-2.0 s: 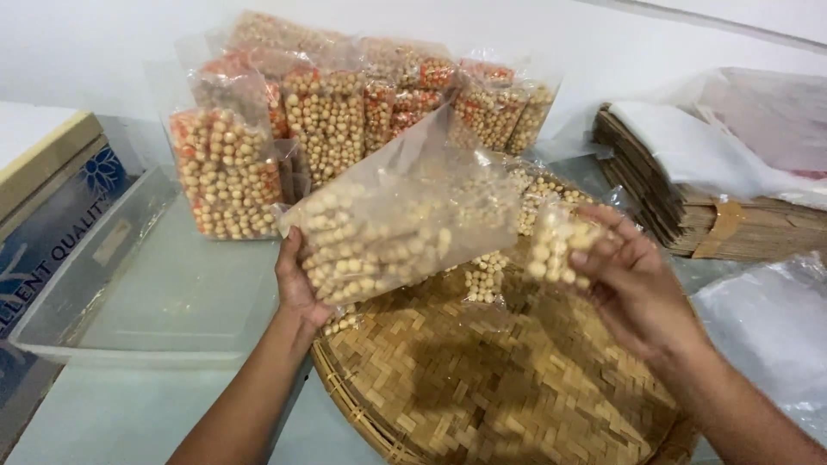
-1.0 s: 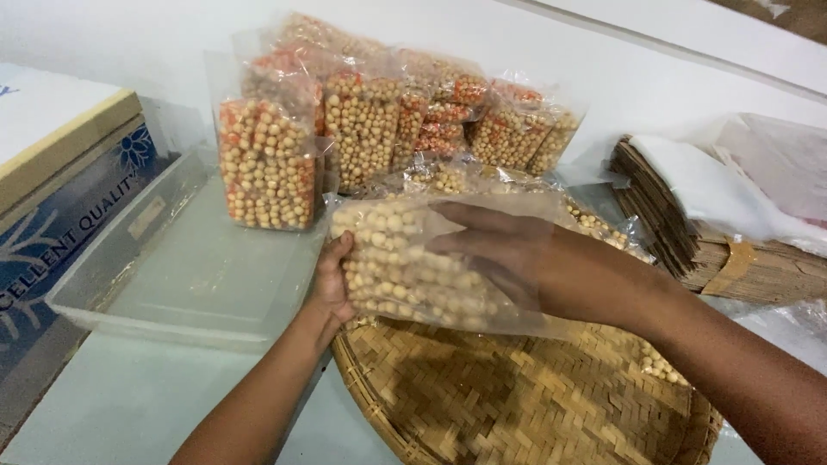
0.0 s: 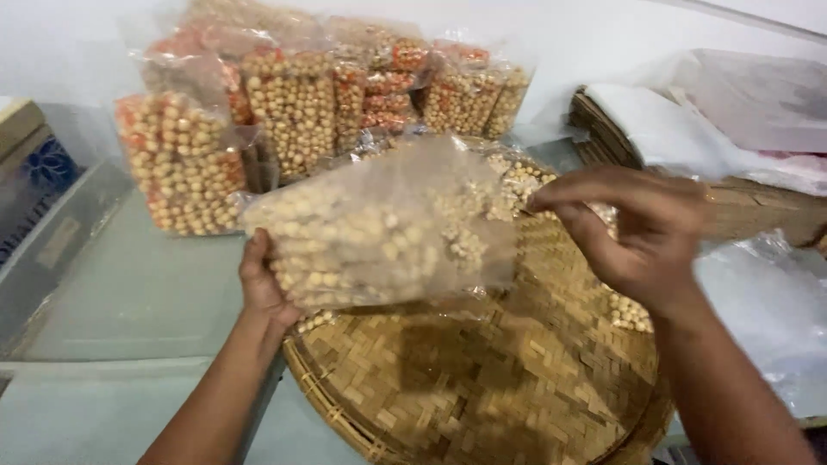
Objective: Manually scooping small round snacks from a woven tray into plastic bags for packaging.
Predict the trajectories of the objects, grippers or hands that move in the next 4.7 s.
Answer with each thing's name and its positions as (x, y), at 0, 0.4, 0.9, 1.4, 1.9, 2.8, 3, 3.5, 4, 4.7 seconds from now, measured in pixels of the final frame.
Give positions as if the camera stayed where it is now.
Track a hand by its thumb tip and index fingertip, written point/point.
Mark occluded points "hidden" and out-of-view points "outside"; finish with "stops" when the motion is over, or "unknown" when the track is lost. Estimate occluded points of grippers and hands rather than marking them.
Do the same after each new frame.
large clear plastic bag of snack packets: (377, 232) (355, 208) (345, 207) (351, 200) (346, 208) (352, 204) stops
small packet of round snacks: hidden hidden hidden (403, 263) (423, 290) (408, 292) (412, 295) (409, 291) (407, 293) (455, 243)
left hand: (264, 233)/(294, 212) (249, 218)/(286, 205) (244, 217)/(275, 199) (246, 219)/(282, 202) (247, 217)/(280, 200) (249, 215)/(283, 199) (248, 216)/(282, 200) (247, 217)/(279, 201) (248, 214)/(281, 198) (246, 212)/(285, 196)
right hand: (552, 207)/(539, 205) (490, 241)/(492, 225) (476, 245)/(473, 226) (429, 288)/(414, 275) (442, 286)/(424, 271) (416, 336)/(403, 293) (420, 338)/(411, 304) (420, 346)/(410, 300) (430, 337)/(417, 304) (468, 248)/(455, 238)

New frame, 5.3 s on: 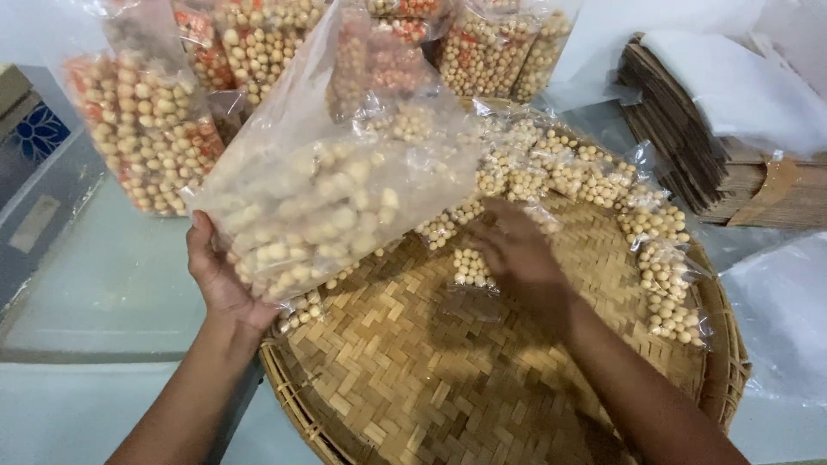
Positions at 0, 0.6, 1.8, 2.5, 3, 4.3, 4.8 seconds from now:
small packet of round snacks: (439, 229) (437, 228) (387, 318) (393, 326) (391, 328) (391, 329) (383, 338)
right hand: (480, 241)/(478, 219) (442, 272)/(433, 262) (411, 390)/(387, 303) (423, 383)/(386, 319) (421, 374)/(388, 316) (414, 377)/(400, 313) (414, 382)/(376, 319)

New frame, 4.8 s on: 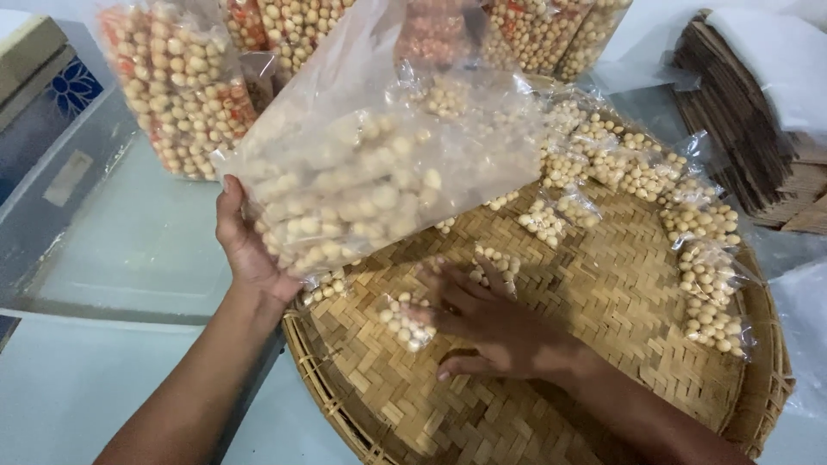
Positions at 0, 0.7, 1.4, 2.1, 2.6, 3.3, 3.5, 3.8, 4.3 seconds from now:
large clear plastic bag of snack packets: (368, 155) (375, 159) (388, 174) (370, 299) (385, 256) (390, 257) (395, 259) (375, 237) (323, 116)
small packet of round snacks: (408, 322) (405, 309) (446, 280) outside (341, 333) hidden hidden hidden hidden
left hand: (230, 181)/(279, 149) (231, 182)/(283, 150) (236, 179)/(303, 157) (239, 197)/(302, 165) (244, 207)/(308, 174) (249, 215)/(314, 177) (250, 220)/(319, 177) (225, 210)/(285, 166) (173, 164)/(250, 134)
right hand: (437, 369)/(402, 302) (417, 367)/(389, 323) (460, 292)/(456, 279) outside (432, 448)/(305, 380) (476, 345)/(312, 315) (463, 379)/(329, 298) (509, 392)/(354, 275) (436, 270)/(404, 248)

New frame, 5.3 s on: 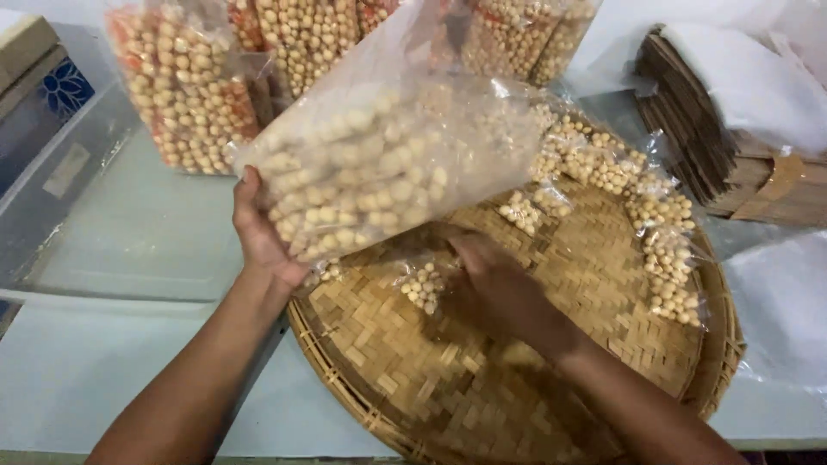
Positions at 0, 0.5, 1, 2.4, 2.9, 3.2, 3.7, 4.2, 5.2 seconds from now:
large clear plastic bag of snack packets: (377, 152) (386, 169) stops
left hand: (245, 162)/(302, 142) (247, 157)/(296, 138) (245, 154)/(290, 133) stops
right hand: (453, 281)/(441, 244) (466, 291)/(433, 282) (454, 276)/(446, 261) (435, 329)/(426, 252) (446, 328)/(414, 276) (436, 316)/(419, 283) (435, 315)/(423, 297) (424, 323)/(426, 291) (421, 335)/(409, 264)

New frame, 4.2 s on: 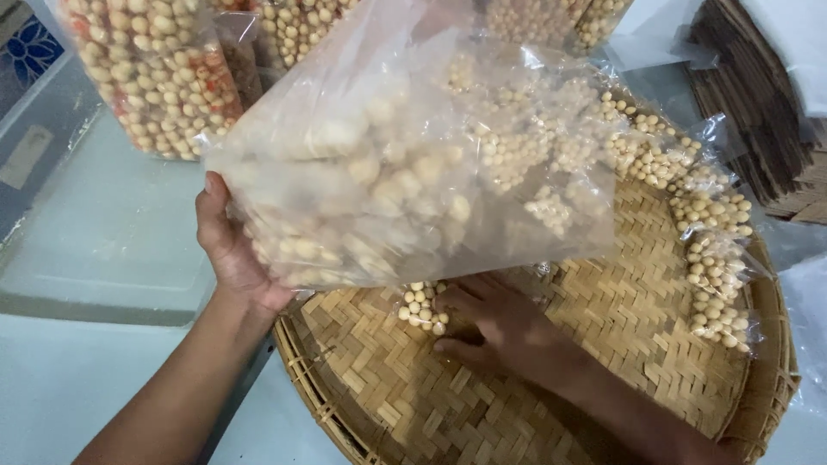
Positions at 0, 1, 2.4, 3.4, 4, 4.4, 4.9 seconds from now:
large clear plastic bag of snack packets: (401, 168) (400, 169) (396, 165) (397, 169) (376, 155) (383, 165) (397, 176)
small packet of round snacks: (424, 307) (420, 309) (447, 344) (464, 359) (462, 349) (534, 307) (666, 290)
left hand: (209, 179)/(276, 128) (211, 180)/(271, 131) (206, 168)/(274, 139) (218, 182)/(280, 131) (208, 177)/(284, 141) (210, 183)/(297, 154) (223, 186)/(298, 159)
right hand: (435, 352)/(439, 313) (431, 367)/(420, 292) (439, 319)/(451, 289) (471, 354)/(449, 329) (487, 393)/(450, 348) (564, 319)/(542, 293) (687, 309)/(688, 306)

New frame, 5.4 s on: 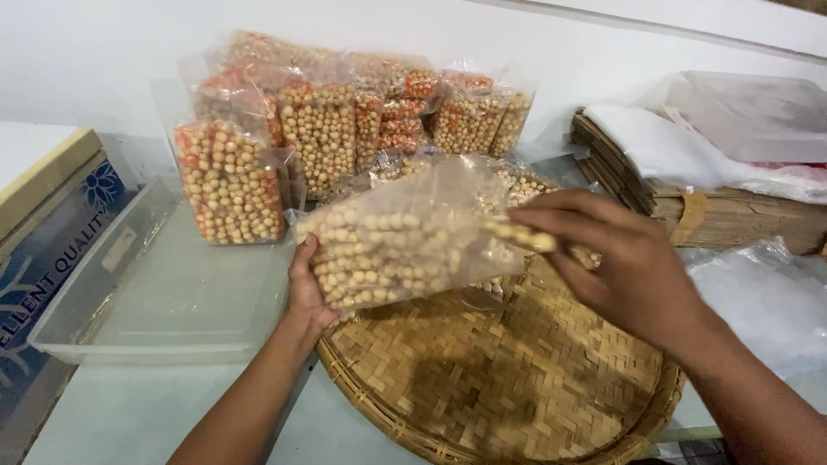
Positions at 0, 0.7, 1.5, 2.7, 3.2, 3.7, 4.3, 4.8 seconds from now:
large clear plastic bag of snack packets: (403, 239) (403, 256) (410, 268) (415, 273) (425, 278) (404, 229) (469, 244) (460, 253)
small packet of round snacks: (519, 235) (405, 233) hidden hidden hidden hidden hidden hidden
left hand: (314, 240)/(349, 222) (325, 234)/(356, 232) (327, 236)/(365, 234) (331, 239)/(366, 238) (336, 240)/(371, 240) (312, 240)/(348, 224) (382, 268)/(357, 212) (468, 290)/(445, 236)
right hand: (538, 255)/(517, 216) (460, 254)/(418, 214) (470, 256)/(445, 245) (457, 258)/(448, 243) (455, 269)/(432, 251) (592, 235)/(634, 171) (470, 269)/(492, 225) (481, 285)/(483, 250)

